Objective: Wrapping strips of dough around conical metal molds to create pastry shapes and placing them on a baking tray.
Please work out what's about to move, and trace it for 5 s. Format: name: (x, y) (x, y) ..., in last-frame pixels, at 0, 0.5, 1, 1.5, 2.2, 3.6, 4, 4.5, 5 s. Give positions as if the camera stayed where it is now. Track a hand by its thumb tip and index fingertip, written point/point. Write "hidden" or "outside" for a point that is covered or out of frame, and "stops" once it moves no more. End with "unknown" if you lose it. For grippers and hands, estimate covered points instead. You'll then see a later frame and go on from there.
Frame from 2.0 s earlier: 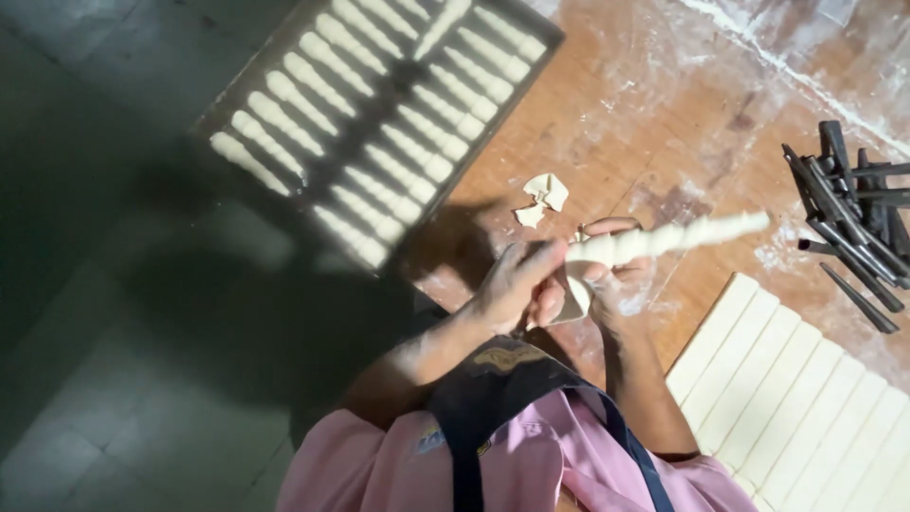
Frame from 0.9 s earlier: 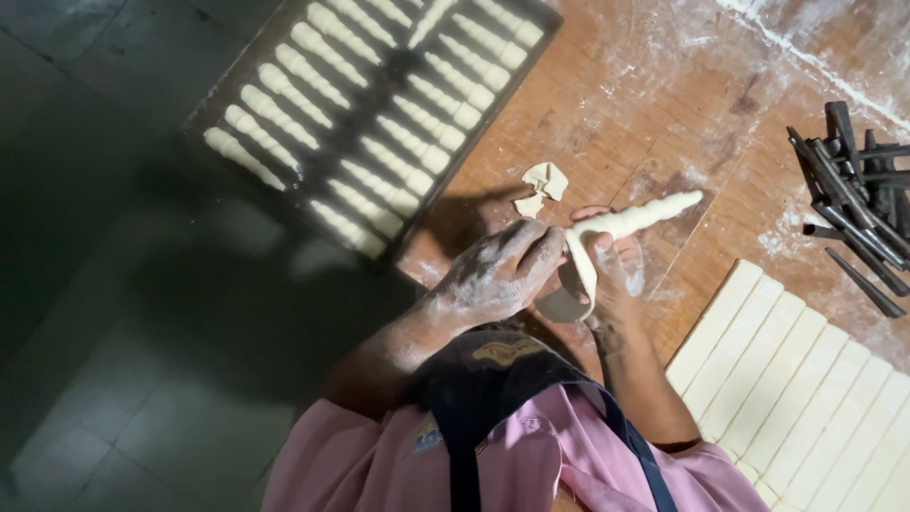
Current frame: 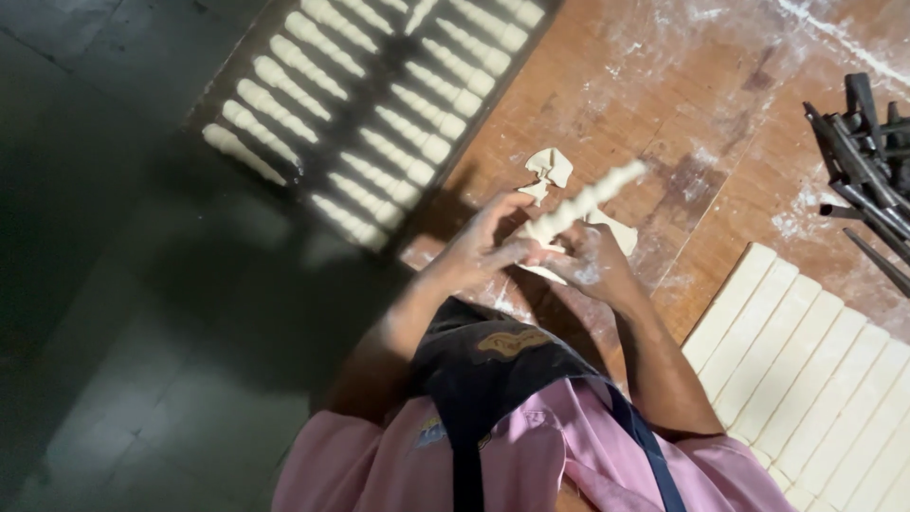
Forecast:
dough-wrapped cone mold: (580, 208) (529, 201) (514, 196) (488, 189) (435, 192) (407, 70) stops
metal cone mold with dough wrapping: hidden hidden hidden hidden hidden hidden hidden outside (661, 208)
dark baking tray of pastries: (367, 92) (367, 92) (367, 92) (367, 92) (367, 92) (384, 115) (395, 84) (396, 77) (396, 77)
torn dough scrap: hidden hidden (543, 270) (580, 270) stops
left hand: (539, 246)/(532, 199) (525, 266)/(527, 237) (529, 260)/(538, 230) (517, 238)/(525, 196) (374, 188)/(353, 173) (372, 156)/(368, 156) (488, 174)/(483, 173) (555, 243)/(547, 239) (617, 279)/(619, 249)
right hand: (532, 255)/(536, 234) (545, 262)/(550, 254) (549, 257)/(562, 196) (575, 237)/(563, 205) (503, 209)/(503, 189) (502, 42)/(493, 15) (769, 163)/(769, 156) (907, 217)/outside (719, 237)/(731, 230)

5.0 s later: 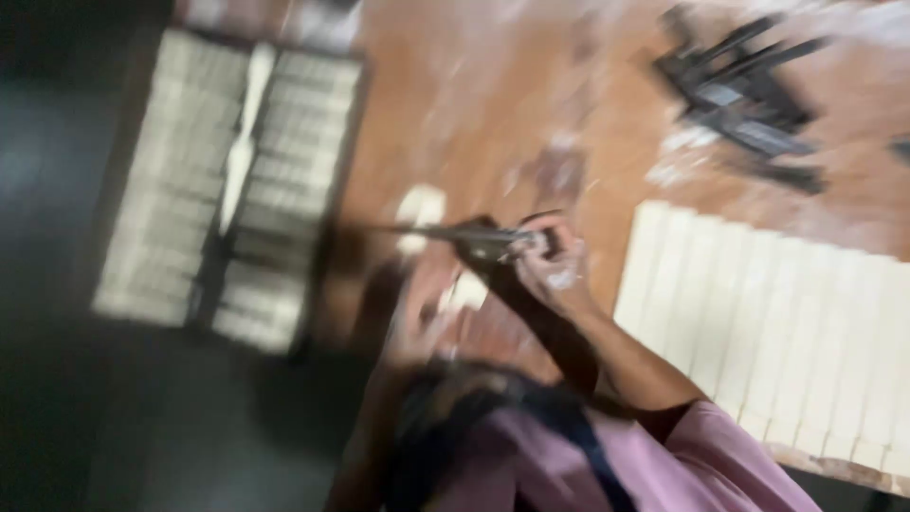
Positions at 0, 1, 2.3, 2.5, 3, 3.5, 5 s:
metal cone mold with dough wrapping: (462, 233) (348, 335) (309, 344) (310, 346) (308, 351) (340, 326) (331, 330)
short dough strip: (482, 256) (434, 270) (354, 322) (361, 320) (373, 306) (375, 268) (347, 307)
left hand: (447, 307)/(440, 280) (374, 339)/(359, 322) (299, 355)/(299, 338) (307, 347)/(304, 356) (297, 384)/(276, 346) (327, 361)/(320, 352) (319, 354)/(323, 318)
right hand: (519, 240)/(525, 231) (424, 273)/(414, 268) (329, 321)/(330, 318) (335, 325)/(333, 322) (350, 313)/(352, 307) (351, 297)/(354, 274) (324, 350)/(320, 328)

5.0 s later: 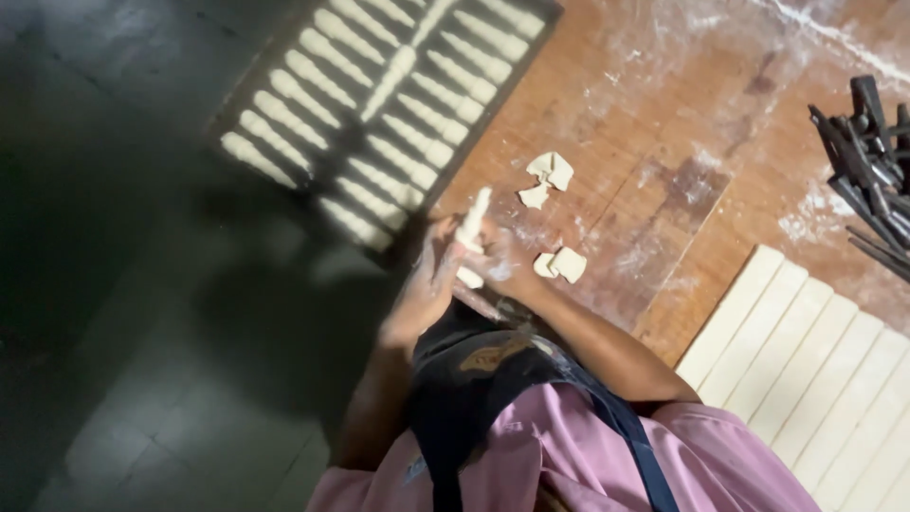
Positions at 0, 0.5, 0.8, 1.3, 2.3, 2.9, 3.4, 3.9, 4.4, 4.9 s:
metal cone mold with dough wrapping: (468, 232) (442, 246) (449, 240) (475, 241) (493, 235) (511, 239) (540, 212) (586, 188) (600, 193) (594, 196)
short dough strip: (473, 220) (446, 236) (454, 231) (480, 230) hidden hidden hidden hidden hidden hidden
folded dough scrap: (552, 169) (549, 174) (599, 171) (619, 208) (519, 262) (523, 273) (540, 256) (562, 241) (562, 250) (561, 261)
left hand: (460, 248)/(464, 218) (447, 261)/(450, 251) (452, 253)/(456, 247) (478, 258)/(481, 250) (508, 262)/(506, 239) (511, 266)/(507, 228) (517, 273)/(498, 197) (515, 226)/(528, 240) (540, 250)/(529, 233) (516, 243)/(528, 257)
right hand: (451, 250)/(451, 228) (563, 174)/(561, 166) (614, 178)/(608, 167) (628, 212)/(627, 197) (525, 255)/(518, 255) (512, 286)/(519, 231) (540, 228)/(536, 208) (564, 208)/(553, 185) (555, 215)/(556, 195) (549, 230)/(551, 200)

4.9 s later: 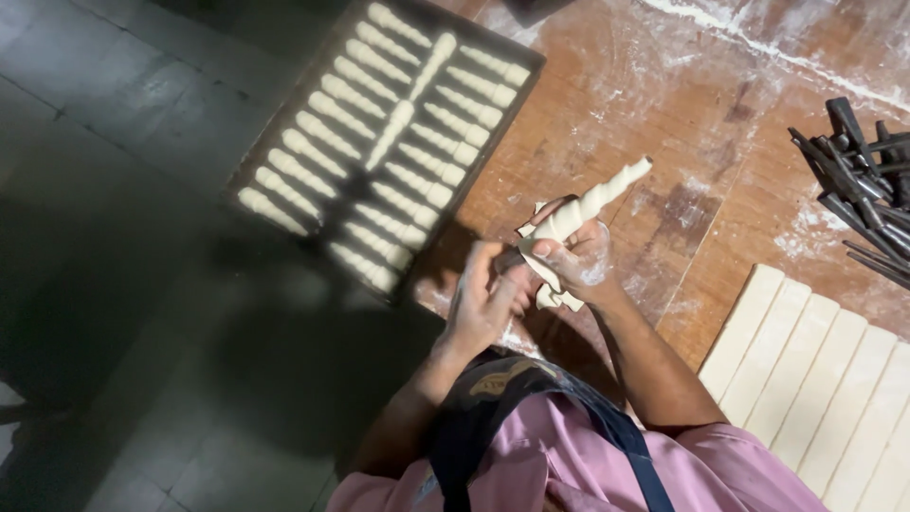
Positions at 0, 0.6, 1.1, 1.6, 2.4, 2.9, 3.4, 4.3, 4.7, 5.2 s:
metal cone mold with dough wrapping: (576, 213) (575, 205) (567, 201) (508, 235) (488, 253) (508, 247) (516, 244) (549, 237) (586, 204) (617, 211)
folded dough scrap: (540, 267) (535, 274) (533, 275) (507, 301) (475, 295) (497, 285) hidden hidden hidden hidden
torn dough scrap: (560, 299) (560, 299) (560, 299) (560, 299) (597, 328) (560, 303) (524, 304) (527, 288) (546, 260) (559, 275)
left hand: (505, 258)/(520, 273) (512, 268)/(510, 258) (481, 248)/(507, 288) (508, 277)/(489, 242) (491, 300)/(482, 279) (503, 297)/(506, 264) (515, 291)/(511, 259) (522, 304)/(532, 208) (516, 262)/(503, 225) (535, 242)/(551, 256)
right hand: (537, 246)/(539, 220) (530, 255)/(528, 219) (528, 252)/(522, 219) (494, 281)/(482, 252) (613, 328)/(616, 308) (569, 302)/(570, 300) (530, 281)/(522, 291) (524, 279)/(521, 249) (551, 240)/(547, 212) (573, 253)/(562, 214)

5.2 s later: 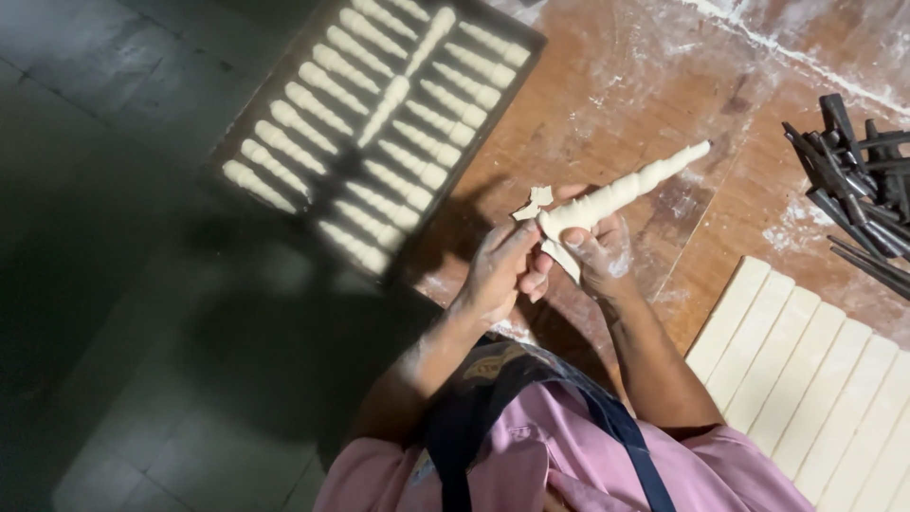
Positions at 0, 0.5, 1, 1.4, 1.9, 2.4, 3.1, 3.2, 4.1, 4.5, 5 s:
metal cone mold with dough wrapping: (619, 192) (597, 206) (619, 205) (576, 203) (615, 213) (587, 203) (492, 209) (491, 207) (461, 215) (466, 220) (465, 223)
torn dough scrap: (560, 256) (572, 277) (560, 262) (582, 272) (563, 271) (549, 270) (526, 265) (519, 266) (546, 290) (557, 300) (557, 300)
left hand: (533, 223)/(549, 238) (546, 257)/(550, 230) (530, 215)/(541, 229) (538, 248)/(545, 224) (538, 249)/(531, 226) (505, 236)/(516, 248) (511, 270)/(515, 222) (518, 272)/(514, 227) (496, 259)/(491, 225) (504, 279)/(503, 243) (488, 256)/(497, 228)
right hand: (573, 234)/(561, 194) (583, 220)/(554, 231) (561, 232)/(561, 203) (575, 211)/(565, 232) (574, 249)/(563, 200) (545, 246)/(541, 225) (527, 267)/(529, 256) (527, 266)/(527, 255) (524, 288)/(527, 211) (513, 270)/(506, 216) (536, 238)/(506, 213)

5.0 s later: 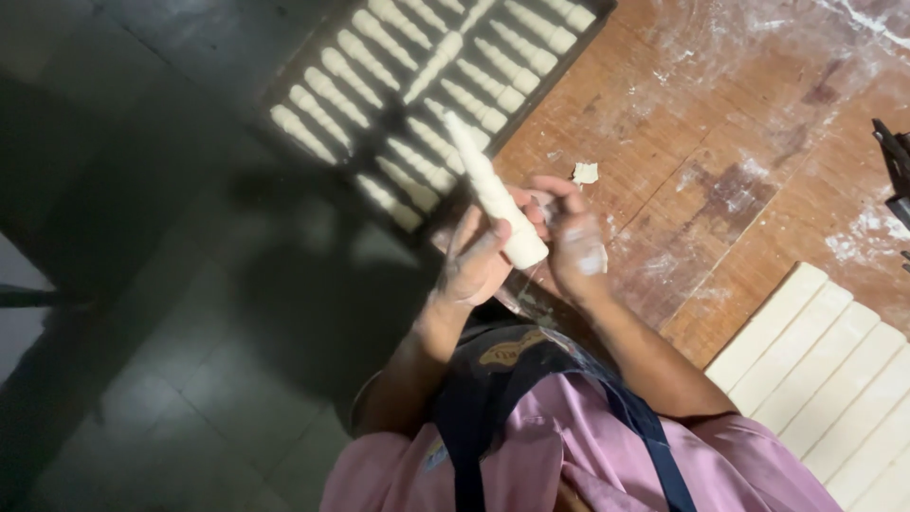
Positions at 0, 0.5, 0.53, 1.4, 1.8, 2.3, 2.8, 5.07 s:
metal cone mold with dough wrapping: (492, 192) (473, 194) (472, 192) (430, 191) (423, 194) (408, 200) (410, 204) outside
dark baking tray of pastries: (429, 74) (429, 74) (429, 74) (429, 74) (429, 74) (429, 74) (429, 74) outside
left hand: (513, 231)/(526, 200) (495, 207)/(503, 190) (491, 206)/(500, 189) (377, 195)/(364, 191) (379, 239)/(379, 230) (391, 230)/(385, 216) (396, 235)/(397, 229) outside
right hand: (567, 215)/(538, 183) (540, 232)/(533, 225) (543, 233)/(538, 220) (486, 197)/(485, 179) (460, 173)/(456, 161) (442, 186)/(436, 173) (436, 179)/(433, 174) unknown

